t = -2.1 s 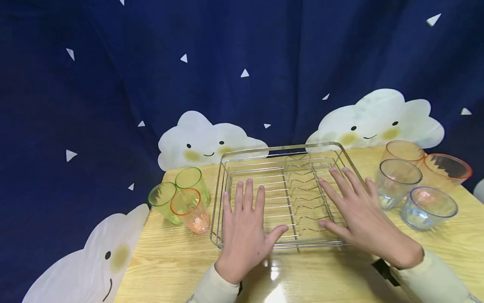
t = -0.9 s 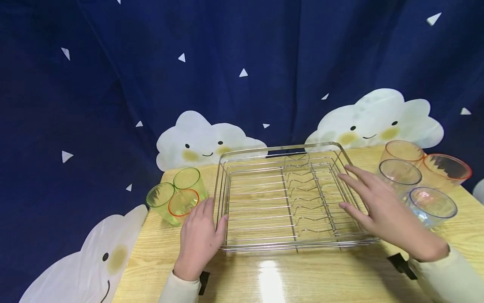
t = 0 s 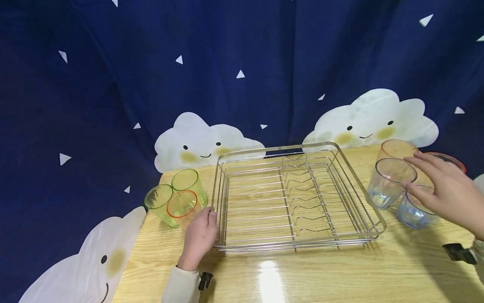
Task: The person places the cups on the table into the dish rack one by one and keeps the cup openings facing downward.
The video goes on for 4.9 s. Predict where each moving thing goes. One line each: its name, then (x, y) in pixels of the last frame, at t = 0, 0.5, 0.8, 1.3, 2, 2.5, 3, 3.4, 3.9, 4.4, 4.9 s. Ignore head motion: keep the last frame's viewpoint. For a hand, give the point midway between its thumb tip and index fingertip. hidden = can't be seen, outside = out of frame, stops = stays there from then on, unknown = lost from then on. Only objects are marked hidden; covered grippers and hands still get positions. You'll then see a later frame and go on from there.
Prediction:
tall clear blue cup: (389, 182) (389, 182) (389, 182) (389, 182) (386, 183) (385, 185) (385, 185) (391, 175) (400, 170) (394, 171) (372, 178)
right hand: (406, 167) (398, 165) (395, 167) (394, 168) (387, 170) (384, 174) (383, 173) (396, 165) (410, 156) (407, 160) (391, 168)

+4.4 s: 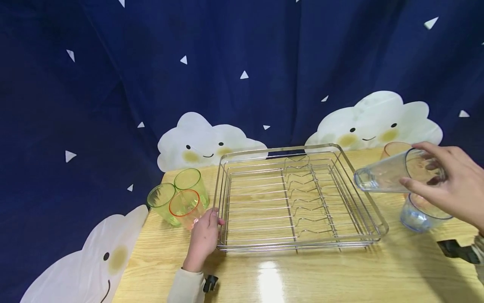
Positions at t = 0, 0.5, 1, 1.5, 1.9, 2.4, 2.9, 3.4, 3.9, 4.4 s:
tall clear blue cup: (397, 173) (375, 179) (347, 191) (326, 204) (309, 212) (296, 218) (290, 219) (285, 221) (256, 203) (245, 190)
left hand: (219, 210) (215, 205) (217, 207) (243, 207) (263, 215) (269, 220) (264, 221) (260, 222) (240, 206) (230, 189)
right hand: (410, 163) (394, 170) (373, 184) (353, 194) (336, 203) (327, 207) (320, 212) (323, 222) (353, 225) (350, 228)

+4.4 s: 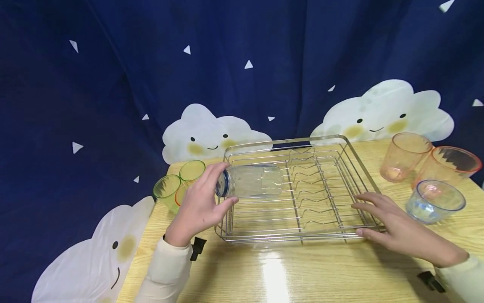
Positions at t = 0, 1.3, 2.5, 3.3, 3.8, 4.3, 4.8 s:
tall clear blue cup: (250, 182) (245, 162) (243, 162) stops
left hand: (235, 181) (240, 149) (243, 148) (242, 144) (234, 140) (227, 176) (235, 197)
right hand: (355, 220) (356, 233) (354, 227) (356, 232) (355, 230) stops

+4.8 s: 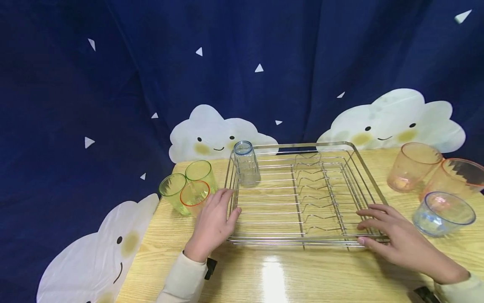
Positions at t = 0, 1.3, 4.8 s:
right hand: (358, 236) (369, 226) unknown

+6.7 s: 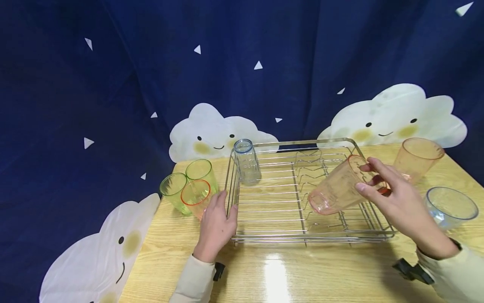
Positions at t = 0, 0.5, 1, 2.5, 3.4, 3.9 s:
tall pink cup with red rim: (343, 186) (325, 187) (311, 189) (275, 193) (261, 184) (266, 166)
left hand: (234, 197) (277, 200) (287, 205) (261, 189) (251, 175) (261, 153)
right hand: (362, 171) (350, 171) (342, 178) (360, 208) (377, 198) (376, 199)

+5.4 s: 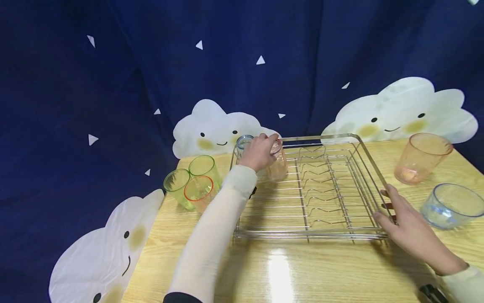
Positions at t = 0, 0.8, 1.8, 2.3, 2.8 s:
left hand: (279, 147) (278, 143) (258, 152) (241, 183) (234, 192)

